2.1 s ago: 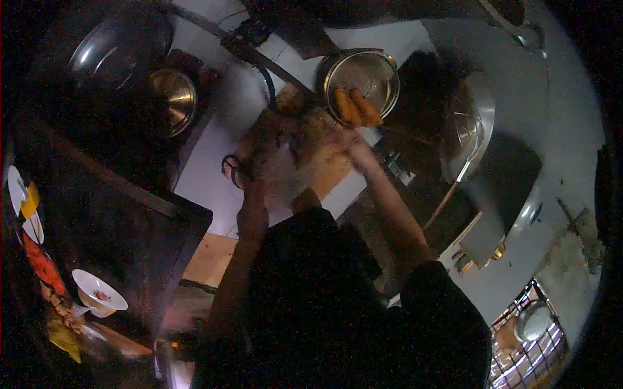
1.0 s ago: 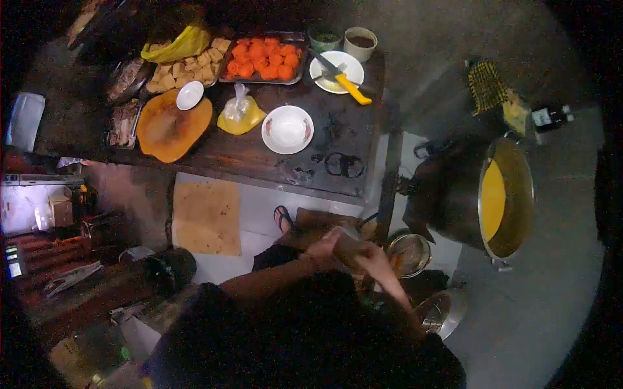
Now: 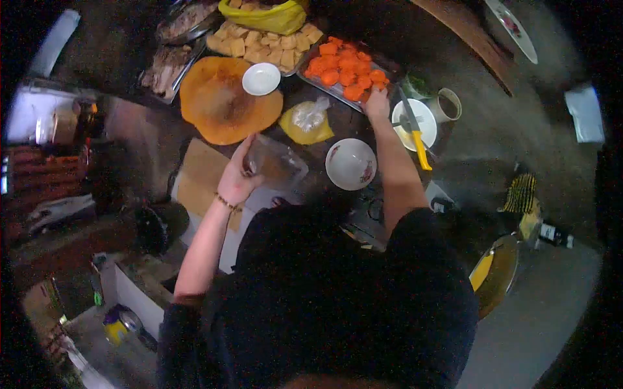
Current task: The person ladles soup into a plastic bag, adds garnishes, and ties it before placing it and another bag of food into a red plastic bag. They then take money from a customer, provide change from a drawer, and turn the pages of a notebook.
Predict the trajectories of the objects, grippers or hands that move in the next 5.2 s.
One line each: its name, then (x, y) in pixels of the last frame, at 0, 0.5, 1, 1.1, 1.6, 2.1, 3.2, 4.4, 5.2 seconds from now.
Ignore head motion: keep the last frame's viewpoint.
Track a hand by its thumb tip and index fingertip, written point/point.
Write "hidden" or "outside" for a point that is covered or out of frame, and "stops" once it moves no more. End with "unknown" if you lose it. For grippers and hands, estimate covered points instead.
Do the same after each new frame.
clear plastic food bag: (274, 163) (289, 142) (253, 161) (238, 198) (288, 143) (302, 192) (268, 189) (289, 178) (297, 148)
orange battered egg: (367, 97) (293, 150) hidden hidden hidden (299, 205) (276, 193) (284, 187) (295, 154)
left hand: (259, 176)/(251, 135) (284, 155)/(277, 116) (255, 179)/(231, 121) (264, 183)/(240, 126) (279, 185)/(294, 188) (310, 150)/(331, 160) (274, 168)/(278, 175) (274, 169)/(284, 170) (314, 126)/(304, 110)
right hand: (364, 97)/(375, 85) (298, 167)/(302, 130) (256, 171)/(249, 154) (245, 187)/(236, 174) (251, 244)/(228, 213) (336, 135)/(337, 120) (279, 169)/(278, 151) (289, 172)/(287, 157) (374, 167)/(380, 165)

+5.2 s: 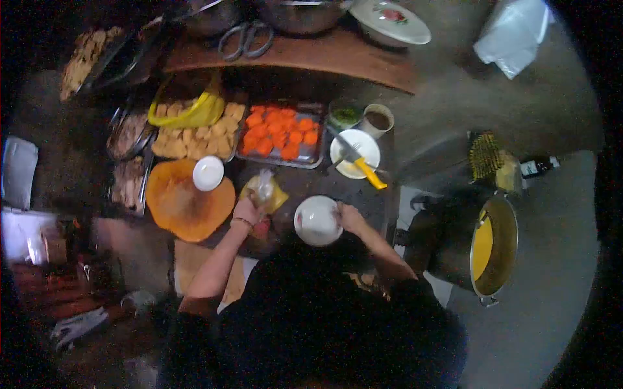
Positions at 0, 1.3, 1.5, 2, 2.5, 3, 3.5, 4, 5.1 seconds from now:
clear plastic food bag: (259, 224) (119, 300) (106, 307) (100, 314) (95, 306) (94, 309) (96, 306) (96, 309) (81, 276)
orange battered egg: (260, 229) hidden hidden (81, 314) (78, 306) (79, 306) (80, 306) (80, 309) (68, 269)
tied bag of yellow soup: (264, 194) (102, 294) (90, 303) (84, 312) (88, 312) (85, 311) (86, 307) (86, 310) (72, 268)
red plastic bag: hidden hidden hidden (84, 342) (96, 353) (94, 351) (86, 346) (81, 339) (71, 224)

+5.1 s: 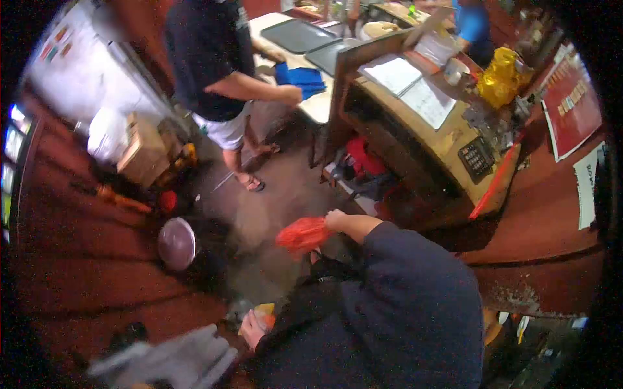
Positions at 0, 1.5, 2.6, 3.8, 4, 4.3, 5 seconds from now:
clear plastic food bag: (267, 322) (322, 90) stops
orange battered egg: (271, 322) (325, 88) hidden (326, 88) stops
tied bag of yellow soup: (264, 310) (329, 85) (323, 81) stops
red plastic bag: (303, 235) (332, 168) (355, 119) (276, 72) (270, 75) (267, 69) (291, 89)
left hand: (252, 310)/(254, 312) (332, 74)/(330, 73) (341, 130)/(346, 126) (282, 87)/(285, 89) (276, 84)/(279, 86) (267, 78)/(269, 78) (291, 100)/(300, 84)
right hand: (330, 227)/(329, 225) (338, 166)/(338, 171) (358, 141)/(361, 134) (273, 98)/(286, 93) (276, 105)/(280, 101) (287, 97)/(292, 94) (296, 103)/(296, 95)

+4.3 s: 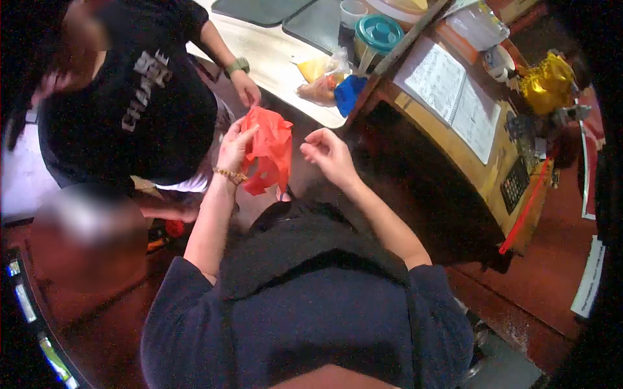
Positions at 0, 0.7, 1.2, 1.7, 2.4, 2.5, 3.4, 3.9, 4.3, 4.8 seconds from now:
clear plastic food bag: (319, 90) (319, 90) (319, 90) (319, 84) (319, 25) (309, 5) (266, 28) (252, 17) outside outside
fried spring roll: hidden hidden hidden (312, 81) (306, 30) (298, 11) hidden hidden hidden hidden
orange battered egg: (330, 84) (330, 84) (330, 84) (330, 81) (334, 38) (323, 19) hidden hidden hidden hidden
red plastic bag: (267, 149) (315, 196) (311, 159) (241, 71) (271, 23) (287, 29) (259, 34) (256, 39) (256, 24) (272, 41)
left hand: (258, 123)/(259, 115) (308, 160)/(316, 130) (277, 134)/(273, 134) (232, 44)/(226, 34) (274, 7)/(283, 2) (281, 12)/(295, 5) (246, 30)/(266, 15) (241, 34)/(258, 16) (241, 7)/outside (233, 12)/outside
right hand: (301, 153)/(305, 142) (317, 162)/(313, 149) (340, 163)/(341, 164) (319, 85)/(334, 79) (328, 20)/(335, 16) outside (287, 34)/(296, 36) (263, 32)/(264, 34) (267, 41)/(274, 29) (325, 44)/(336, 52)

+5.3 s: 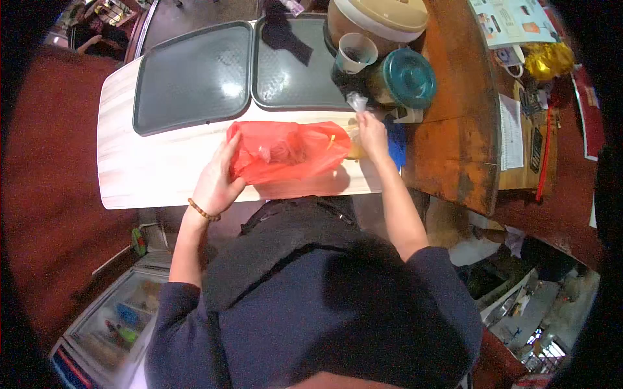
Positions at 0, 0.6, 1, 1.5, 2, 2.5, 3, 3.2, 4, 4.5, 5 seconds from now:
tied bag of yellow soup: (356, 136) (283, 161) (271, 176) hidden hidden hidden hidden hidden hidden hidden hidden
red plastic bag: (288, 152) (293, 167) (278, 163) (333, 146) (372, 158) (400, 153) (408, 145) (478, 92) stops
purple banknote: (293, 6) (293, 6) (293, 6) (293, 6) (293, 6) (293, 6) (293, 6) (293, 6) (405, 112) (488, 233) (484, 233)
black cash drawer: hidden hidden hidden hidden hidden hidden hidden hidden hidden (464, 183) (483, 202)
left hand: (240, 173)/(238, 129) (250, 183)/(247, 138) (238, 200)/(231, 158) (261, 168)/(272, 139) (303, 149)/(300, 116) (295, 128)/(295, 119) (308, 84)/(292, 78) (335, 44)/(314, 50) (396, 116)/(386, 109) (483, 233)/(482, 227) (478, 232)/(477, 228)
right hand: (359, 113)/(361, 116) (326, 130)/(313, 135) (274, 173)/(271, 171) (368, 138)/(369, 137) (525, 261)/(530, 248) (537, 171)/(550, 169) (541, 160)/(549, 158) (545, 159)/(550, 161) (520, 190)/(521, 192) (489, 163)/(488, 159) (499, 191)/(500, 187)

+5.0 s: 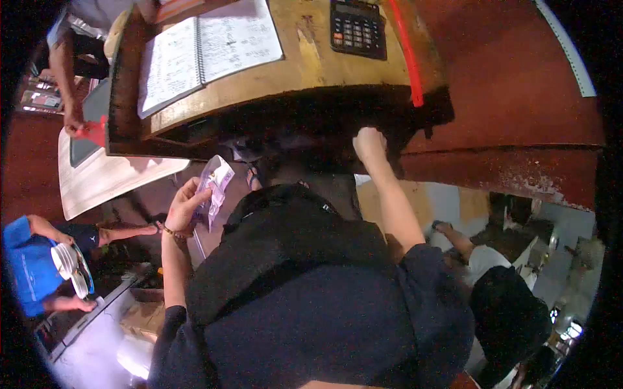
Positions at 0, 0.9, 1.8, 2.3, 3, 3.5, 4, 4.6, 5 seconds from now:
purple banknote: (213, 187) (203, 166) hidden hidden hidden hidden hidden hidden hidden
black cash drawer: (311, 151) (305, 156) stops
handful of coins: hidden hidden (355, 157) (331, 151) (262, 153) (222, 113) (210, 142) hidden hidden
left hand: (206, 188)/(207, 182) (201, 153)/(203, 150) (266, 146)/(252, 147) (256, 140)/(267, 137) (255, 133)/(268, 138) (210, 114)/(224, 119) (216, 150)/(214, 148) (238, 120)/(239, 115) (240, 119)/(240, 117)
right hand: (354, 128)/(362, 123) (355, 159)/(360, 156) (357, 159)/(362, 159) (335, 131)/(326, 141) (262, 160)/(263, 144) outside outside outside outside

